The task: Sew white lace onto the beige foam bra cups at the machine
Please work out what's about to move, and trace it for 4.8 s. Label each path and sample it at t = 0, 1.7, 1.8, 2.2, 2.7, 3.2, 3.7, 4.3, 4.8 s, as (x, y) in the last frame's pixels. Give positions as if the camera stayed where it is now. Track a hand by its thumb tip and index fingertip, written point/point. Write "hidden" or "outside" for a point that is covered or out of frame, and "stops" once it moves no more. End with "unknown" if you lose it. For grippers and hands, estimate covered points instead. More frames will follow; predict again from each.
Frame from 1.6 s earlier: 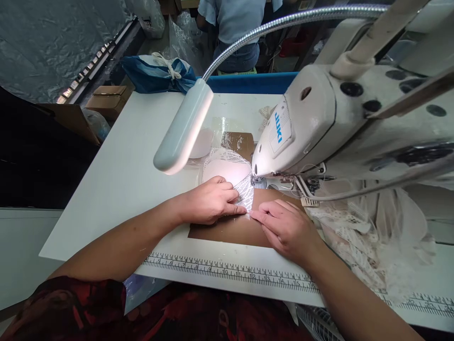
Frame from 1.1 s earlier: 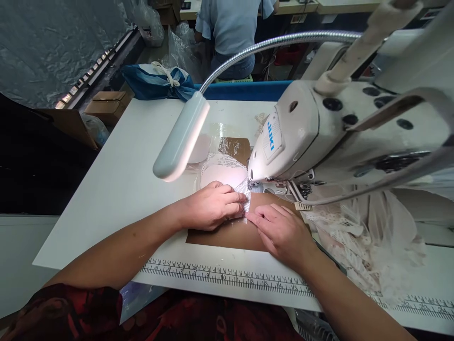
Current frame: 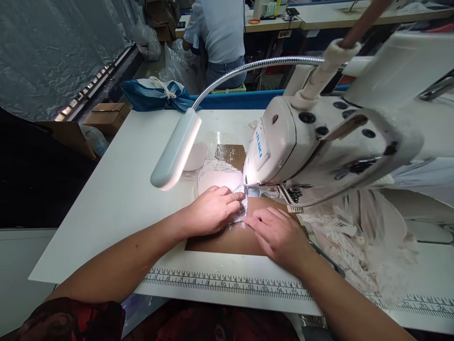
beige foam bra cup with white lace: (223, 188) (221, 198) (220, 198) (213, 199) (213, 200) (214, 195) (214, 194) (214, 191) (218, 186)
left hand: (236, 213)/(240, 208) (233, 209)/(234, 195) unknown
right hand: (257, 223)/(246, 222) (262, 213)/(251, 202) (262, 214)/(251, 203) (255, 224)/(245, 219) (257, 223)/(249, 221) (260, 219)/(253, 215) (253, 221)/(247, 221) (256, 217)/(250, 219) (255, 214)/(248, 212)

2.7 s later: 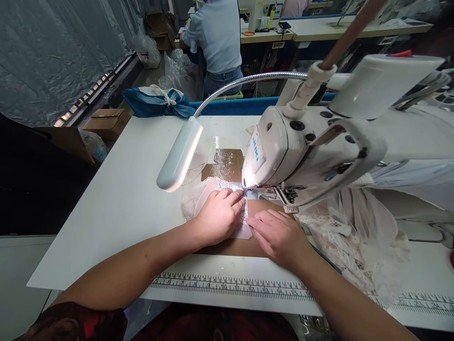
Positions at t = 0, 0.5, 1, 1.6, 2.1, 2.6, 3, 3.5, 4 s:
beige foam bra cup with white lace: (213, 203) (214, 198) (214, 197) (214, 194) (217, 189) (218, 186) (216, 179) (212, 181) (221, 241)
small dark thread snips: (325, 259) (325, 259) (325, 259) (325, 259) (325, 259) (325, 259) (325, 259) (309, 251) (296, 245)
left hand: (242, 212)/(245, 202) (242, 225)/(238, 225) (244, 220)/(244, 217) (242, 218)/(246, 211) (242, 213)/(245, 204) (239, 209)/(245, 200) (232, 200)/(237, 189) (227, 196)/(230, 187) (222, 279)/(236, 263)
right hand: (256, 224)/(248, 223) (258, 221)/(252, 217) (252, 223)/(247, 223) (254, 219)/(249, 221) (254, 216)/(247, 215) (250, 220)/(246, 216) (245, 218)/(241, 205) (249, 222)/(243, 208) (308, 252)/(294, 236)

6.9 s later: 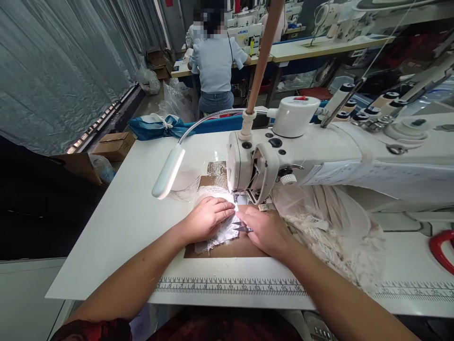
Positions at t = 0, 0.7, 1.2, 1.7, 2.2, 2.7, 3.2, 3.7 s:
beige foam bra cup with white lace: (217, 218) (216, 208) (214, 201) (215, 220) (218, 259) (217, 259) (218, 264) (224, 265)
small dark thread snips: (243, 227) (241, 228) (240, 225) (245, 221) (241, 234) (231, 229) (228, 233) (230, 237)
left hand: (224, 219)/(236, 213) (219, 219)/(233, 214) (219, 214)/(230, 208) (219, 237)/(222, 226) (226, 241)/(231, 220) (227, 232)/(230, 230) (232, 237)/(220, 243) (224, 219)/(219, 229)
right hand: (248, 226)/(237, 217) (251, 226)/(235, 215) (248, 223)/(236, 212) (243, 220)/(233, 211) (236, 231)/(225, 216) (236, 229)/(227, 220) (232, 230)/(231, 233) (230, 237)/(234, 242)

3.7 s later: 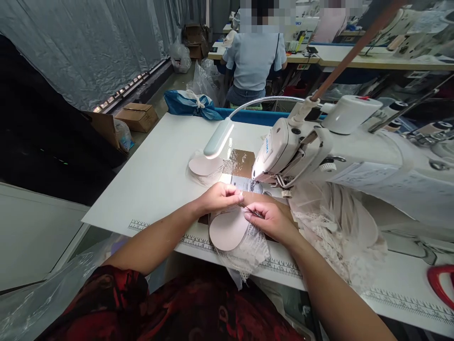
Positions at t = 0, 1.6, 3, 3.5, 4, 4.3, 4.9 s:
beige foam bra cup with white lace: (236, 234) (236, 237) (251, 244) (251, 243) (252, 243) (253, 244) (256, 247)
beige foam bra cup with white lace: (204, 168) (204, 168) (219, 222) (220, 226) (220, 228) (221, 229) (219, 221)
small dark thread snips: (250, 211) (251, 204) (247, 197) (240, 203) (242, 199) (243, 202) (249, 201)
right hand: (245, 213)/(246, 219) (253, 209)/(249, 205) (241, 200)/(238, 200) (241, 205)/(238, 205) (241, 202)/(239, 201) (238, 205)/(237, 209) (239, 201)/(238, 203)

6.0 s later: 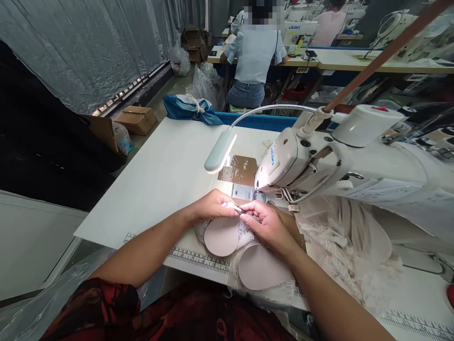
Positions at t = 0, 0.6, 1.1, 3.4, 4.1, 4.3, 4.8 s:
beige foam bra cup with white lace: (221, 235) (222, 238) (223, 243) (248, 220) (238, 205) (236, 202) (236, 201)
small dark thread snips: (245, 212) (243, 212) (245, 216) (268, 211) (261, 224) (260, 222) (259, 221)
left hand: (241, 214)/(238, 216) (238, 217)/(240, 218) (241, 220)/(234, 223) (246, 236)/(250, 224) (250, 227)/(253, 212) (242, 217)/(252, 208) (239, 217)/(252, 204)
right hand: (241, 214)/(238, 210) (243, 217)/(242, 214) (244, 213)/(243, 217) (266, 218)/(268, 221) (264, 225)/(253, 214) (260, 225)/(253, 212) (260, 221)/(253, 210)

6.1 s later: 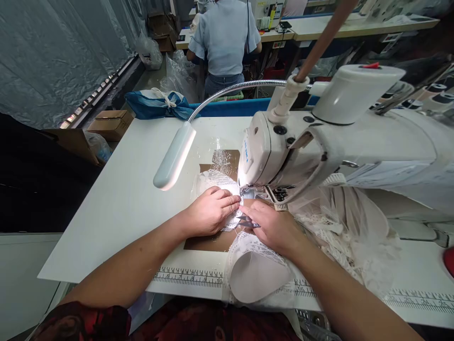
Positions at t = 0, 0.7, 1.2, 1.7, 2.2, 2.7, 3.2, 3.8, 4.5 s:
beige foam bra cup with white lace: (257, 272) (257, 272) (257, 272) (248, 268) (194, 178) (206, 165) stops
beige foam bra cup with white lace: (219, 194) (217, 190) (218, 186) (199, 201) (121, 179) (147, 179) (137, 188) stops
small dark thread snips: (248, 223) (245, 223) (252, 214) (281, 262) (211, 194) (318, 233) outside (383, 286) (372, 260)
sheer beige fabric piece with lace: hidden hidden hidden hidden hidden (360, 223) (412, 250) (339, 263) outside
bundle of sheer beige fabric and lace: (346, 234) (346, 234) (346, 234) (346, 234) (346, 234) (346, 234) (346, 234) (346, 234) (328, 230)
left hand: (231, 216)/(243, 206) (231, 213)/(240, 207) (227, 206)/(239, 195) (201, 197)/(206, 189) (122, 178)/(128, 174) (153, 188)/(152, 173) (276, 274)/(279, 248) (319, 234)/(308, 213) (178, 320)/(188, 315)
right hand: (251, 222)/(238, 209) (253, 221)/(238, 207) (250, 212)/(243, 201) (266, 260)/(274, 270) (199, 195)/(194, 194) (309, 227)/(299, 216) (429, 262)/(421, 261) (357, 272)/(337, 258) (359, 261)/(348, 235)

